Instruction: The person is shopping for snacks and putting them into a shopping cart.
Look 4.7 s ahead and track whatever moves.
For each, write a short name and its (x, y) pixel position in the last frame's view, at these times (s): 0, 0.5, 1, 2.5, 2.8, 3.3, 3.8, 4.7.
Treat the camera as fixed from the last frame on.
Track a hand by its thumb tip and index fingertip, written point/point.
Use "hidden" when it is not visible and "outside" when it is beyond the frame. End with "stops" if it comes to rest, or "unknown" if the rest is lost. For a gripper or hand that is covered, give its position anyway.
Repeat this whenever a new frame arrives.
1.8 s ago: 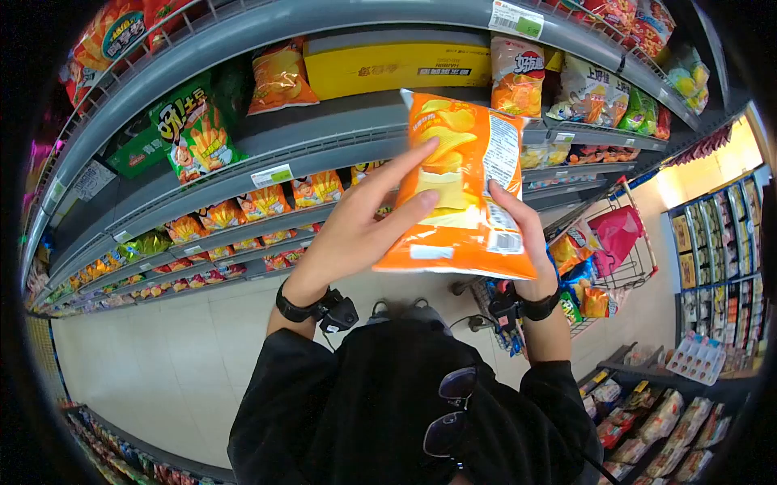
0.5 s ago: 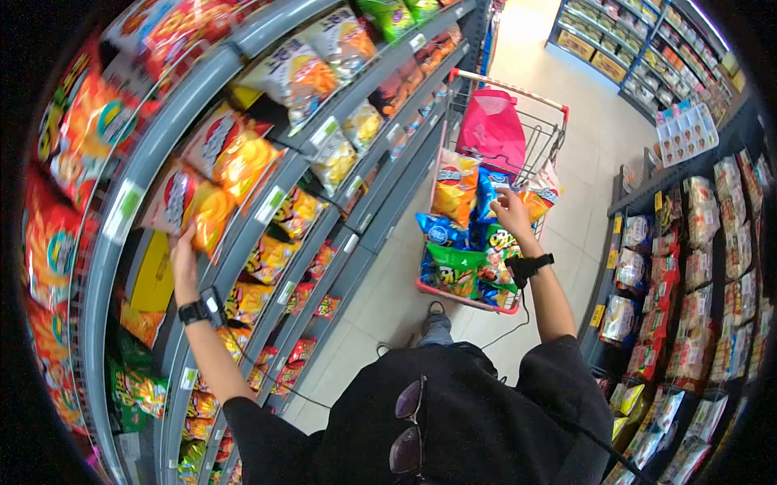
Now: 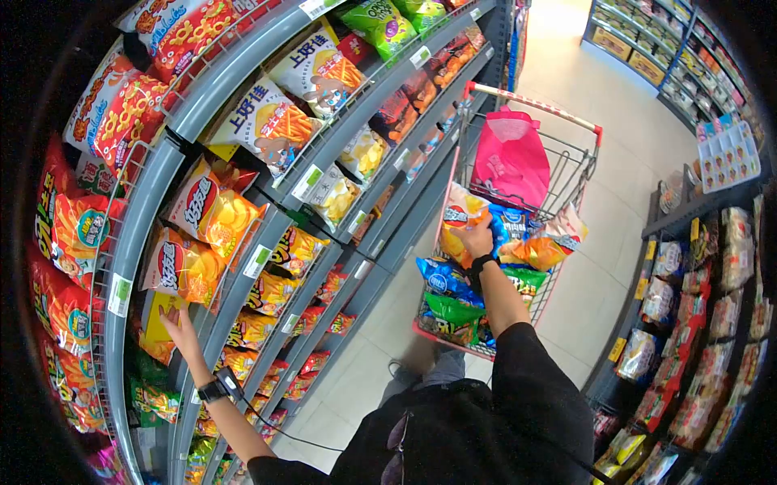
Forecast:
orange and white chip bag: (463, 222) (474, 203) (212, 366) (181, 421) (191, 386) (162, 319) (175, 311) (169, 320)
orange and white chip bag: (546, 242) (546, 242) (546, 242) (546, 242) (546, 242) (546, 242) (546, 242) (564, 230)
left hand: (181, 303)/(164, 298) (191, 297)/(167, 290) (272, 413)/(245, 379) (189, 440)/(162, 429) (185, 412)/(174, 394) (162, 332)/(149, 323) (176, 330)/(180, 325) (360, 317)/(358, 301)
right hand: (454, 231)/(489, 213) (468, 223)/(507, 197) (245, 417)/(213, 380) (203, 450)/(173, 412) (195, 402)/(196, 387) (182, 347)/(164, 333) (241, 365)/(220, 355) (546, 246)/(582, 234)

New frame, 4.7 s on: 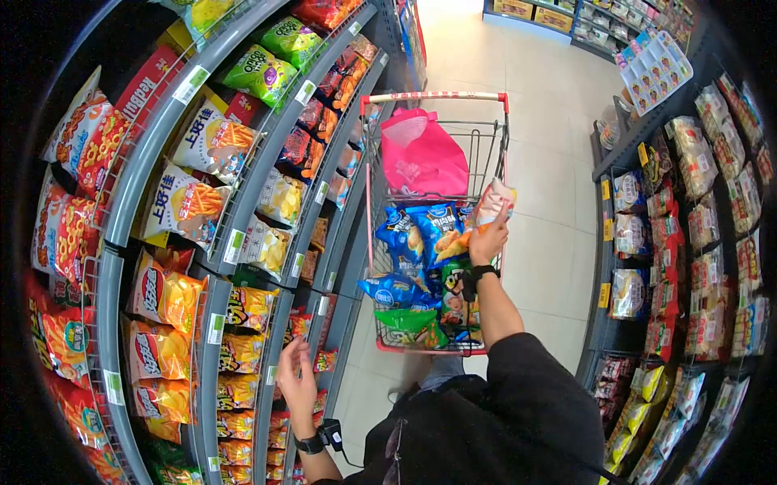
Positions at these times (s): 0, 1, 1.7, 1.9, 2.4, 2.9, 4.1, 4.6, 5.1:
orange and white chip bag: (490, 209) outside outside (172, 463) (170, 439) stops
green snack bag: (409, 326) (409, 326) (409, 326) (409, 326) (409, 326) (409, 326) (383, 398) (367, 447) outside
wire shopping cart with red trim: (433, 224) (433, 224) (433, 224) (433, 224) (433, 224) (433, 224) (416, 315) (404, 360) (390, 391)
left hand: (303, 354)/(298, 340) outside outside/(193, 484) (169, 470)/(163, 463) (174, 448)/(176, 446) (226, 470)/(212, 466) (389, 423)/(365, 402) (367, 460)/(354, 447) outside
right hand: (476, 229)/(508, 206) outside/(220, 479) outside (190, 475)/(165, 472) (193, 455)/(175, 452) (325, 410)/(312, 396) (423, 422)/(421, 413) (422, 459)/(423, 455) outside

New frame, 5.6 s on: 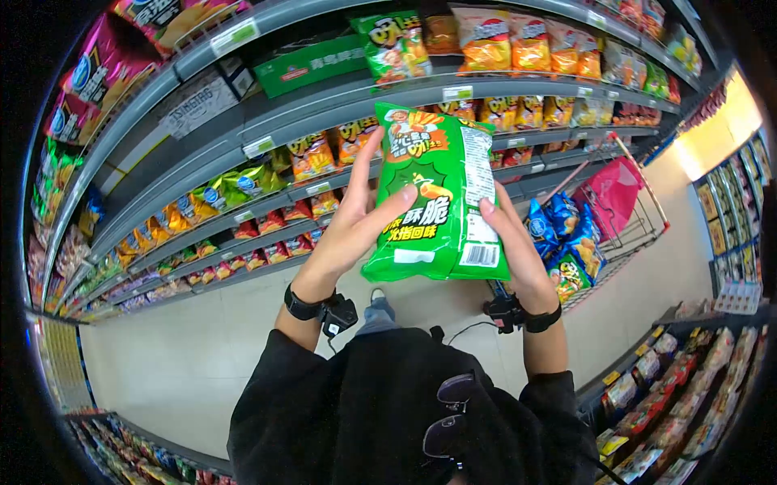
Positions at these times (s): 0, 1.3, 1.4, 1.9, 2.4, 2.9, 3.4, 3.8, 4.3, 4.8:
green snack bag: (435, 194) (307, 61) (314, 56) (337, 59) stops
green snack bag: (568, 275) (568, 275) (568, 275) (568, 275) (560, 284) (551, 285) (543, 211) (428, 155) (324, 150) (311, 133)
left hand: (414, 192)/(389, 139) (297, 58)/(290, 49) (311, 59)/(287, 45) (328, 76)/(311, 73) (448, 165)/(453, 159) (535, 200)/(537, 197) (555, 200)/(551, 163) (395, 127)/(395, 91) (255, 139)/(263, 107) (264, 169)/(264, 138)
right hand: (483, 200)/(471, 177) (307, 78)/(332, 38) (318, 76)/(337, 41) (375, 112)/(376, 87) (558, 275)/(578, 280) (564, 277)/(580, 285) (578, 219)/(560, 209) (440, 128)/(441, 122) (318, 127)/(321, 129) (289, 150)/(312, 102)

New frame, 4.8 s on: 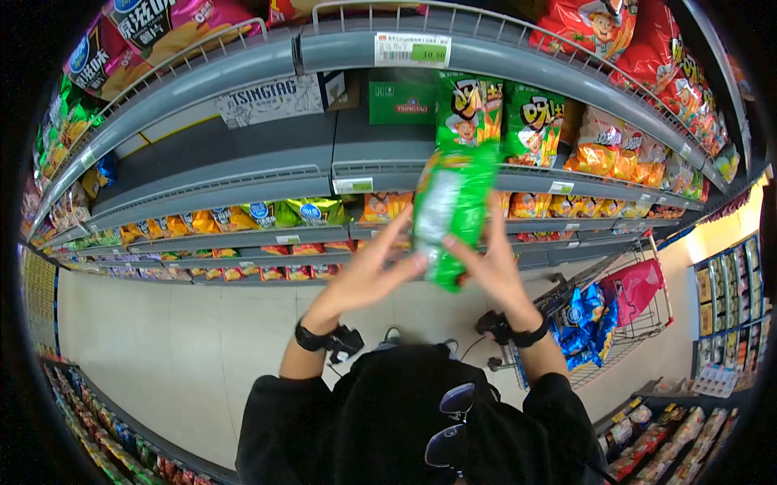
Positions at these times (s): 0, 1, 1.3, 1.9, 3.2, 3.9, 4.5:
green snack bag: (454, 212) (390, 116) stops
blue chip bag: (571, 316) (571, 316) (571, 316) (571, 316) (437, 330) (308, 311) (329, 211)
wire shopping cart with red trim: (601, 313) (601, 313) (588, 316) (592, 327) (499, 347) (506, 335) (506, 335)
left hand: (423, 263)/(411, 209) (379, 134)/(376, 116) (358, 147)/(327, 123) (362, 211)/(363, 175) (430, 340)/(447, 343) (200, 363)/(202, 349) (183, 260)/(184, 190)
right hand: (448, 242)/(482, 188) (526, 304)/(530, 289) (526, 351)/(536, 342) (527, 355)/(528, 348) (389, 396)/(393, 395) (286, 393)/(289, 354) (228, 299)/(247, 275)

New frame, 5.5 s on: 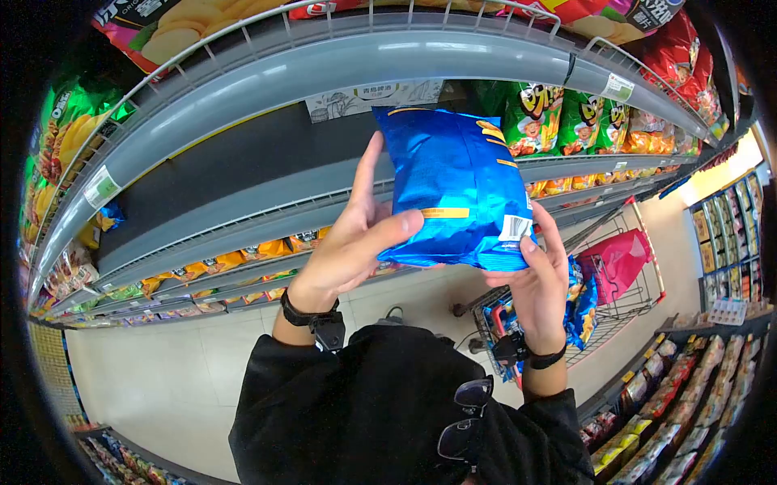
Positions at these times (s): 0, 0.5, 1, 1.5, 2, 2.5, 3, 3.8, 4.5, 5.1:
blue chip bag: (455, 188) (468, 196) (468, 190) (475, 176) (467, 166) (466, 147) (421, 116) (425, 96) stops
blue chip bag: (585, 315) (585, 315) (585, 315) (585, 315) (585, 315) (585, 315) (585, 315) (585, 315) (591, 317) (611, 320)
left hand: (417, 215)/(381, 141) (437, 204)/(437, 133) (452, 199)/(442, 124) (432, 189)/(451, 159) (417, 184)/(437, 158) (424, 161)/(415, 126) (425, 98)/(415, 87) (448, 175)/(450, 145) (531, 311)/(537, 305) (609, 341)/(608, 300)
right hand: (526, 238)/(523, 202) (543, 235)/(537, 189) (527, 223)/(527, 184) (540, 216)/(543, 177) (528, 224)/(519, 179) (476, 144)/(490, 127) (423, 144)/(429, 106) (540, 315)/(546, 307) (595, 314)/(610, 306) (641, 345)/(643, 339)

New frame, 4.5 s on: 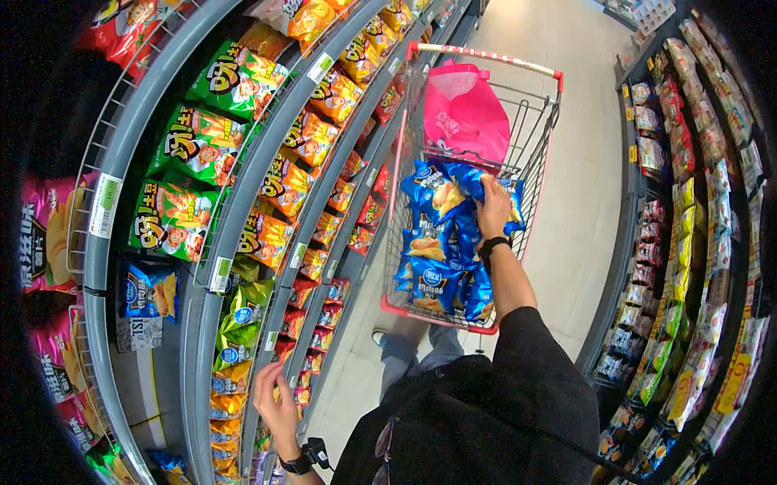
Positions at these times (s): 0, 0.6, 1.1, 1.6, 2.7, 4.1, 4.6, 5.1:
blue chip bag: (490, 198) (429, 257) (292, 357) (234, 392) (155, 321) (158, 304) stops
blue chip bag: (433, 193) hidden hidden hidden hidden (430, 189) (424, 200) (341, 308)
left hand: (279, 378)/(280, 368) (395, 330)/(350, 283) (285, 459)/(241, 412) (211, 483)/(205, 438) (144, 340)/(140, 326) (286, 378)/(284, 366) (324, 346)/(320, 332) (324, 440)/(285, 388)
right hand: (480, 200)/(485, 176) (486, 265)/(487, 249) (371, 404)/(353, 366) (289, 428)/(265, 373) (162, 350)/(135, 299) (425, 219)/(437, 181) (427, 233)/(434, 186) (387, 334)/(336, 335)

